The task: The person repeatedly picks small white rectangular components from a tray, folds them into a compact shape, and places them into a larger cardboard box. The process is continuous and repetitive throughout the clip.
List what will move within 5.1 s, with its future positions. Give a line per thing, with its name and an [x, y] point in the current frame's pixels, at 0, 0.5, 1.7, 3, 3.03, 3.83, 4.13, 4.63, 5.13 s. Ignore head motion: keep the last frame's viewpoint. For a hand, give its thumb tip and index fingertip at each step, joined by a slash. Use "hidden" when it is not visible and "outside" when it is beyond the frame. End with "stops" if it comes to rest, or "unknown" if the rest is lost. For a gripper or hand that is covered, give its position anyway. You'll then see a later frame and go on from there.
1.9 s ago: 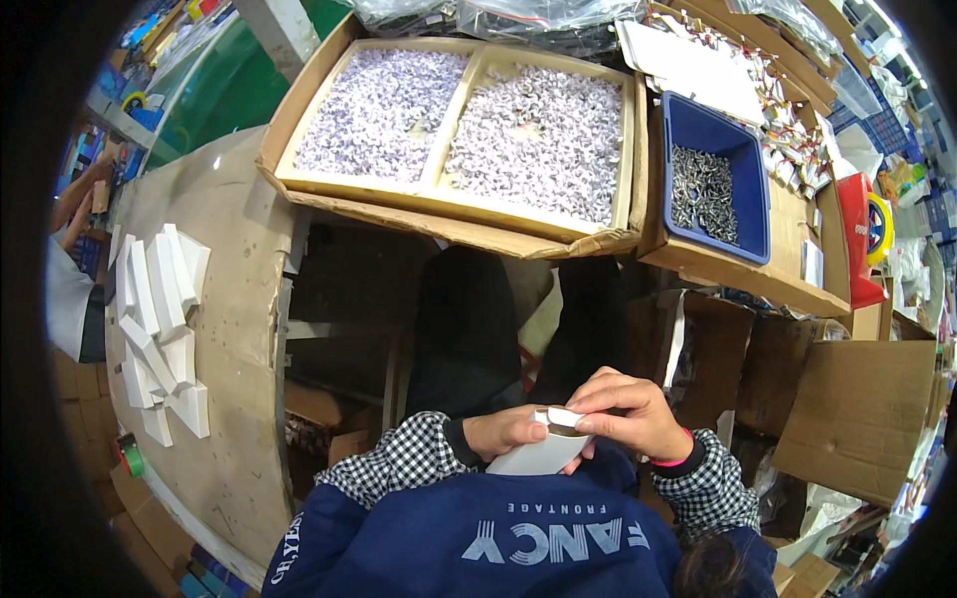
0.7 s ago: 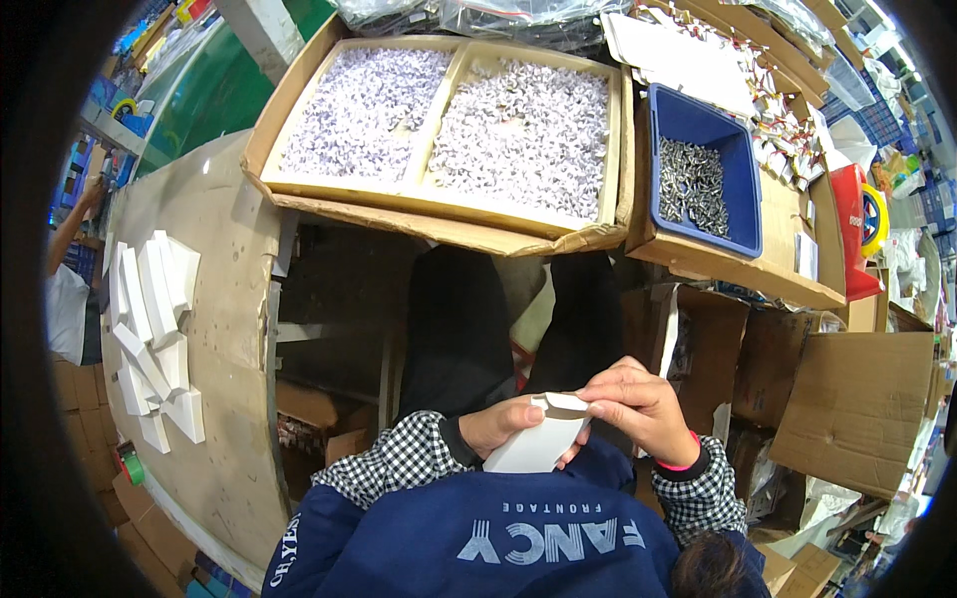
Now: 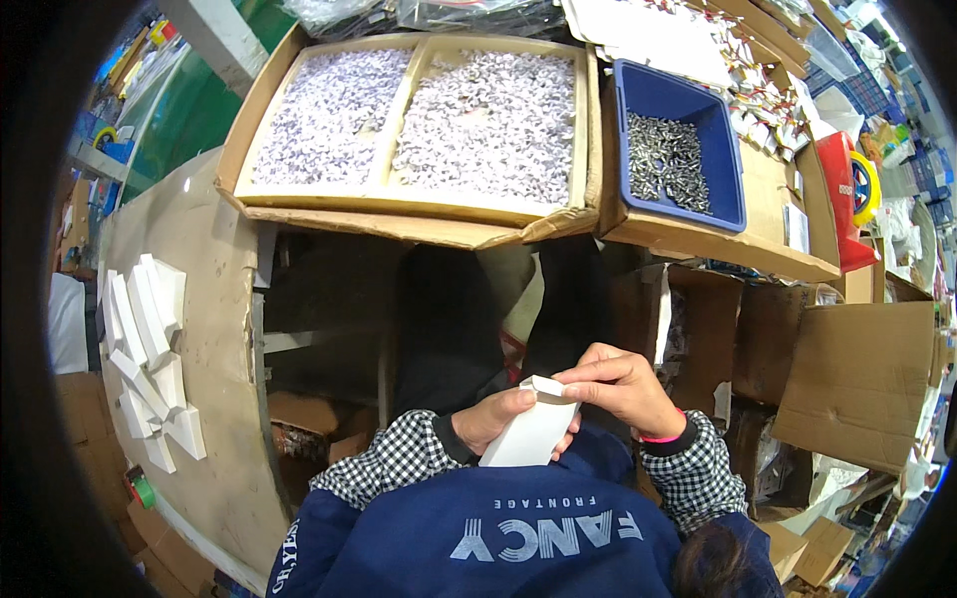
small white cardboard box: [531, 426] [532, 427] [522, 442] [519, 440] [517, 441] [522, 422] [511, 414] stops
strip of clear tape: hidden hidden hidden hidden hidden hidden hidden [856, 244] [867, 227]
left hand: [526, 394]/[580, 413] [527, 388]/[578, 414] [505, 432]/[537, 375] [513, 444]/[519, 419] [511, 446]/[517, 422] [513, 429]/[518, 403] [500, 401]/[498, 377] [498, 390]/[498, 369] [492, 392]/[491, 367]
right hand: [569, 394]/[557, 378] [565, 395]/[554, 377] [543, 423]/[535, 411] [542, 441]/[550, 420] [542, 443]/[549, 423] [542, 431]/[542, 401] [730, 348]/[727, 342] [871, 243]/[856, 247] [873, 234]/[866, 235]

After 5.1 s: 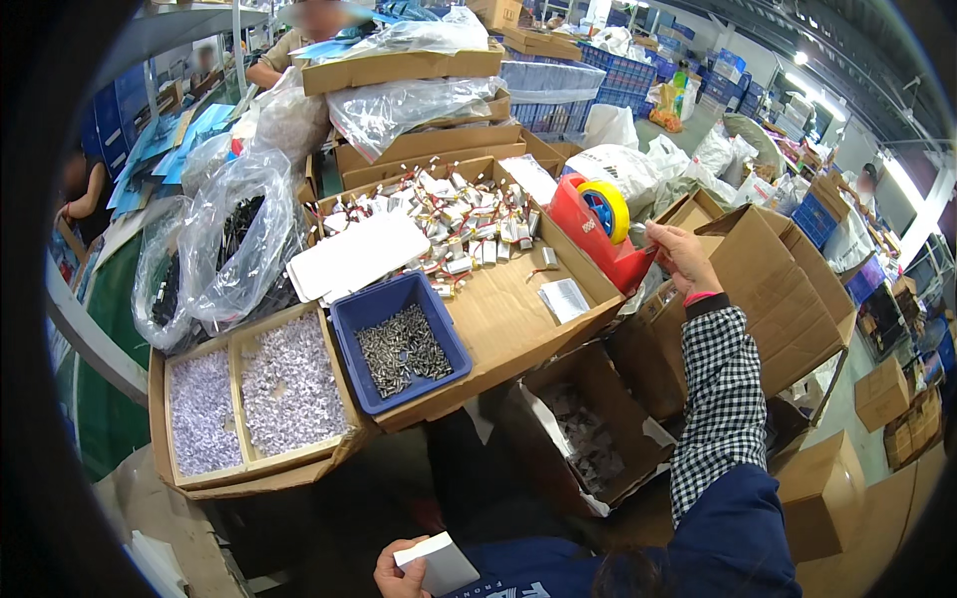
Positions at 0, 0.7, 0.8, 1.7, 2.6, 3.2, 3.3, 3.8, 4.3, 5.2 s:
small white cardboard box: [440, 564] [438, 563] [436, 563] [437, 562] [400, 517] [379, 527] [377, 527] [383, 530] [385, 525] [421, 542]
strip of clear tape: [639, 226] [651, 250] [650, 252] [646, 267] hidden hidden hidden hidden hidden hidden
left hand: [417, 558]/[410, 542] [414, 558]/[407, 542] [414, 557]/[407, 541] [432, 562]/[407, 539] [417, 529]/[383, 510] [415, 534]/[374, 514] [412, 533]/[372, 515] [422, 534]/[379, 518] [420, 534]/[389, 526] [434, 535]/[417, 523]
right hand: [647, 225]/[644, 231] [673, 245]/[664, 251] [675, 245]/[665, 250] [654, 265]/[642, 272] [486, 466]/[494, 480] [413, 521]/[414, 530] [411, 522]/[412, 530] [407, 527]/[414, 532] [402, 528]/[412, 535] [434, 560]/[433, 528]

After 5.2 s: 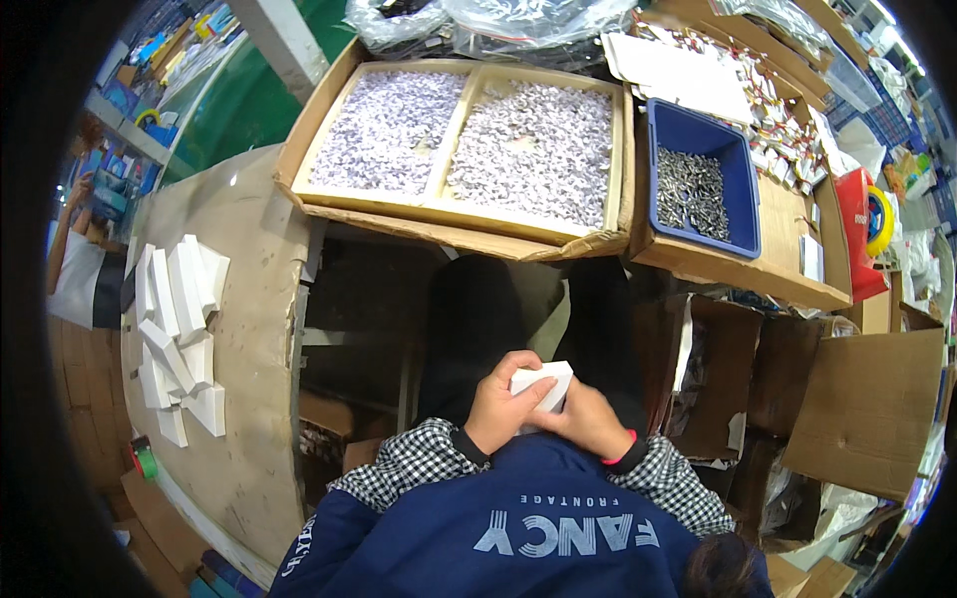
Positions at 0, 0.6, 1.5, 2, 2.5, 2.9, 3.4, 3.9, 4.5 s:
small white cardboard box: [541, 389] [463, 396] [163, 356] stops
white folding carton: [679, 76] [679, 76] [679, 76] [679, 76] [678, 79] [678, 77] [585, 341] [574, 373] [572, 381]
left hand: [549, 387]/[542, 364] [435, 340]/[458, 317] [455, 364]/[473, 357] [490, 356]/[504, 354] [560, 366]/[569, 364] [546, 364]/[555, 360] [574, 460]/[573, 275] [564, 417]/[558, 319] [563, 423]/[586, 341]
right hand: [528, 411]/[545, 377] [531, 376]/[522, 338] [135, 317]/[152, 305] [569, 344]/[543, 334] [724, 123]/[707, 67] [715, 123]/[686, 48] [619, 428]/[628, 308] [607, 396]/[597, 336] [596, 381]/[575, 335]

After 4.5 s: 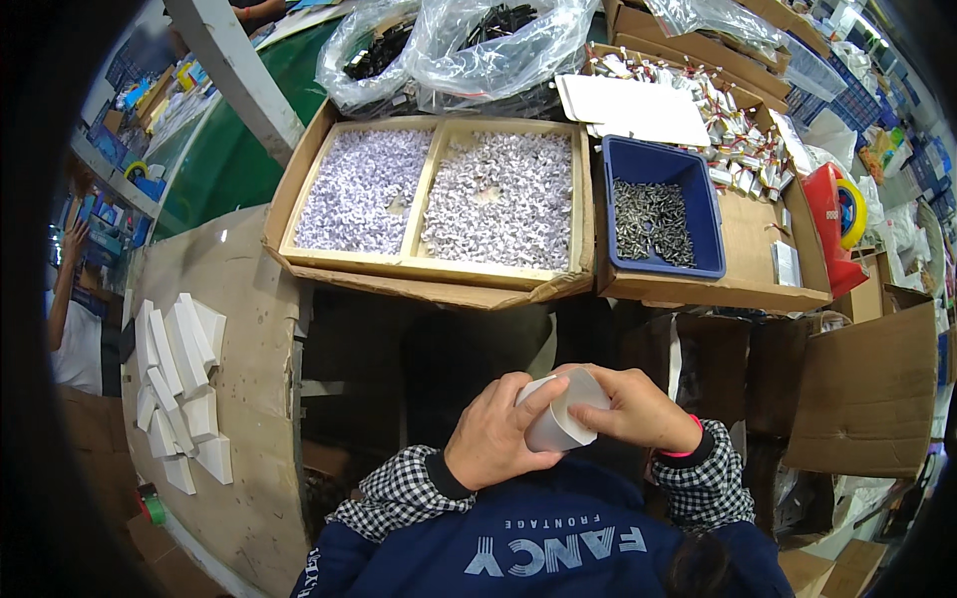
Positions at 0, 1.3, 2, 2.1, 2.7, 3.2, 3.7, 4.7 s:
white folding carton: [556, 414] [550, 403] [554, 403] [554, 405] [549, 410] [546, 411] [545, 399] [554, 419]
left hand: [554, 453]/[565, 376] [553, 440]/[536, 367] [564, 447]/[540, 367] [565, 448]/[541, 367] [563, 449]/[542, 371] [554, 437]/[540, 356] [554, 430]/[543, 352] [562, 443]/[554, 363]
right hand: [579, 411]/[556, 370] [568, 414]/[557, 373] [573, 420]/[566, 363] [573, 420]/[563, 368] [576, 426]/[562, 387] [580, 399]/[578, 385] [579, 368]/[581, 364] [569, 406]/[552, 377]

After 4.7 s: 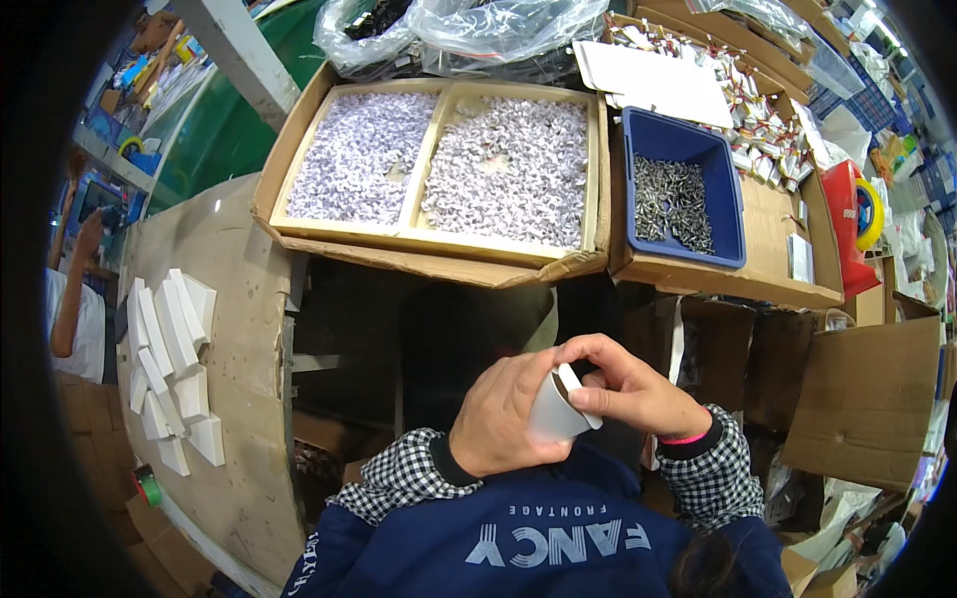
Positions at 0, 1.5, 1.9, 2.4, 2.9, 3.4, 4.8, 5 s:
white folding carton: [558, 407] [553, 397] [549, 401] [564, 414] [563, 413] [552, 431] [556, 456] [559, 459]
left hand: [562, 429]/[560, 347] [568, 427]/[553, 349] [564, 432]/[551, 363] [573, 442]/[569, 375] [573, 437]/[571, 372] [534, 426]/[562, 377] [525, 472]/[604, 452] [529, 477]/[606, 452]
right hand: [573, 394]/[556, 361] [570, 411]/[576, 375] [566, 419]/[569, 380] [593, 425]/[583, 399] [595, 419]/[589, 393] [592, 422]/[586, 384] [608, 421]/[598, 410] [610, 428]/[597, 419]

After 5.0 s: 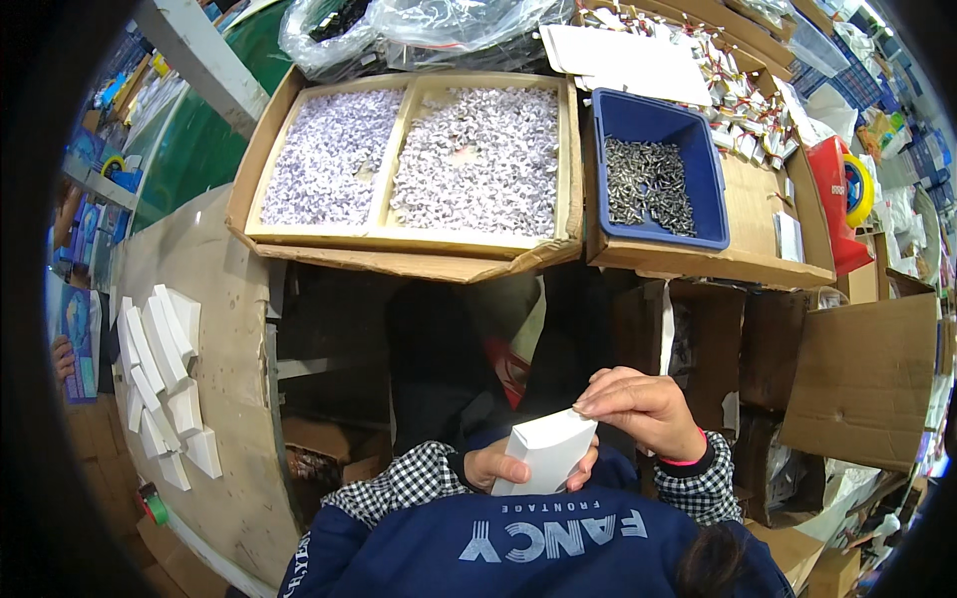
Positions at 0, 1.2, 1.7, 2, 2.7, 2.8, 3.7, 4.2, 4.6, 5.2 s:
white folding carton: [546, 453] [536, 448] [538, 444] [555, 390] [553, 419] [553, 424] [562, 435] [553, 387] [548, 416] [546, 415]
left hand: [516, 473]/[595, 444] [488, 462]/[576, 439] [490, 450]/[582, 434] [577, 424]/[537, 336] [561, 469]/[569, 361] [562, 472]/[570, 365] [567, 487]/[579, 377] [566, 418]/[527, 331] [547, 409]/[549, 370] [527, 429]/[569, 384]
right hand: [597, 419]/[583, 411] [572, 435]/[565, 408] [574, 432]/[570, 406] [583, 380]/[596, 357] [575, 449]/[569, 406] [574, 454]/[568, 412] [579, 478]/[581, 423] [560, 412]/[572, 379] [581, 405]/[574, 385] [578, 407]/[569, 384]

